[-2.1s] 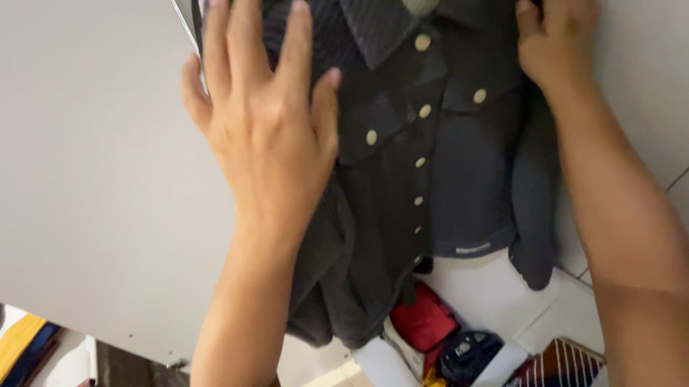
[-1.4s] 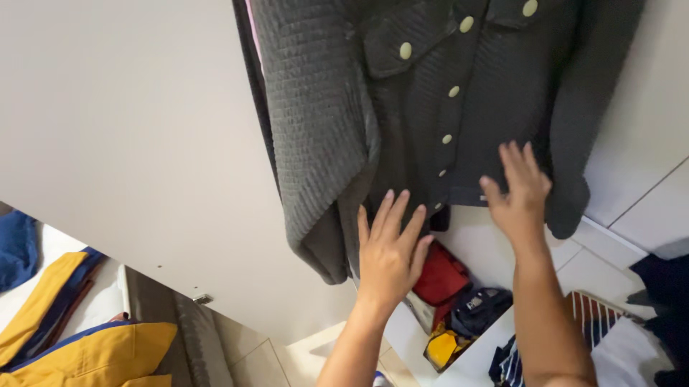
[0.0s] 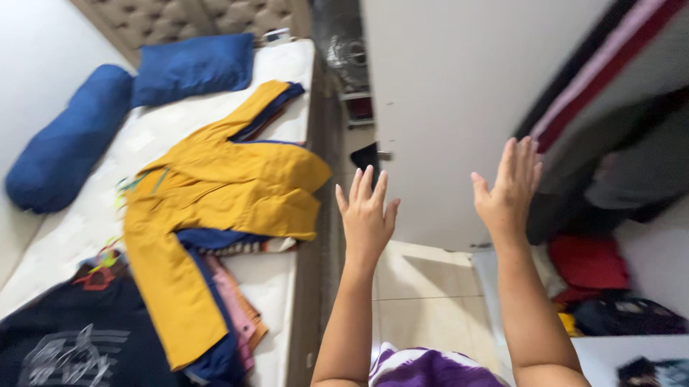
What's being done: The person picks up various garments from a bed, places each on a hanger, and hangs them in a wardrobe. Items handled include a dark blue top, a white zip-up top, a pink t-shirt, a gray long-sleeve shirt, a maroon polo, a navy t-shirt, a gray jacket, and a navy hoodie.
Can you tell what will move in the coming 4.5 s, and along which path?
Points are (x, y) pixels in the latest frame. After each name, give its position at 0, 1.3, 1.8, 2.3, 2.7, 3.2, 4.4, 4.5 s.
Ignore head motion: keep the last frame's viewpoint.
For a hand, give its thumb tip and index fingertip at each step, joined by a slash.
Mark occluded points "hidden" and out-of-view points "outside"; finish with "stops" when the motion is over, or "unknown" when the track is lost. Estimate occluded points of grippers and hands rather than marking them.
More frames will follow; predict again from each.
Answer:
left hand: (396, 201)/(383, 173) (163, 348)/(123, 357) outside unknown
right hand: (473, 177)/(512, 140) (174, 292)/(148, 273) (132, 362)/(103, 336) outside outside outside outside outside

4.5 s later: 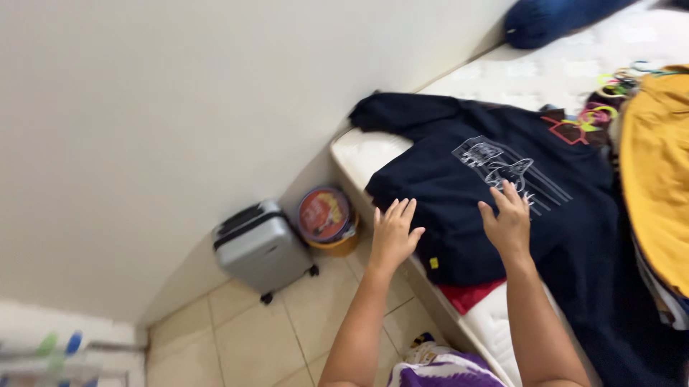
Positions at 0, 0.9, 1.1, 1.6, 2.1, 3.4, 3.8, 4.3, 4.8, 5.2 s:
navy cartoon-print sweatshirt on a red hanger: (497, 193) (497, 193) (497, 193) (497, 193) (497, 193) (455, 180) (446, 193) (452, 248) (430, 366) outside
left hand: (422, 227)/(412, 197) (462, 163)/(473, 141) (464, 155)/(478, 135) (491, 152)/(503, 138) (494, 159)/(506, 136) (480, 95)/(489, 93) (467, 108)/(475, 103) (481, 196)/(492, 190) (469, 349)/(474, 346) outside
right hand: (480, 203)/(492, 187) (505, 176)/(522, 172) (502, 171)/(520, 169) (527, 178)/(544, 178) (530, 198)/(571, 192) (540, 155)/(549, 171) (538, 182)/(546, 210) (549, 303)/(548, 340) outside outside

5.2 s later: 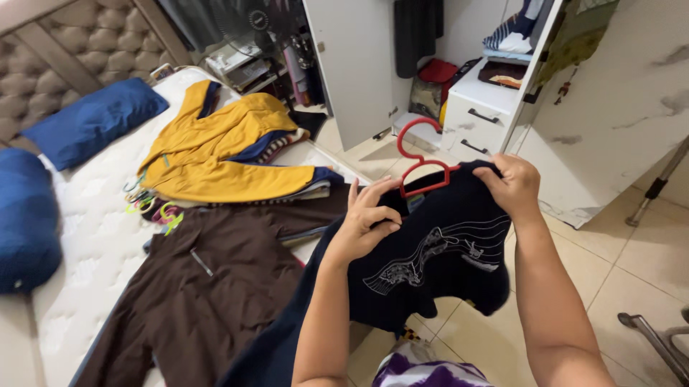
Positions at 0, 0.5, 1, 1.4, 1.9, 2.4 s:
navy cartoon-print sweatshirt on a red hanger: (422, 256) (413, 188) (414, 159) (416, 133) (397, 126) (377, 124)
left hand: (399, 228)/(398, 223) (368, 118)/(359, 117) (360, 90)/(351, 102) (368, 79)/(361, 87) (354, 70)/(349, 80) (330, 78)/(325, 78)
right hand: (471, 167)/(491, 171) (470, 99)/(483, 104) (465, 62)/(463, 62) (439, 47)/(438, 39) (399, 53)/(398, 48) (371, 46)/(368, 41)

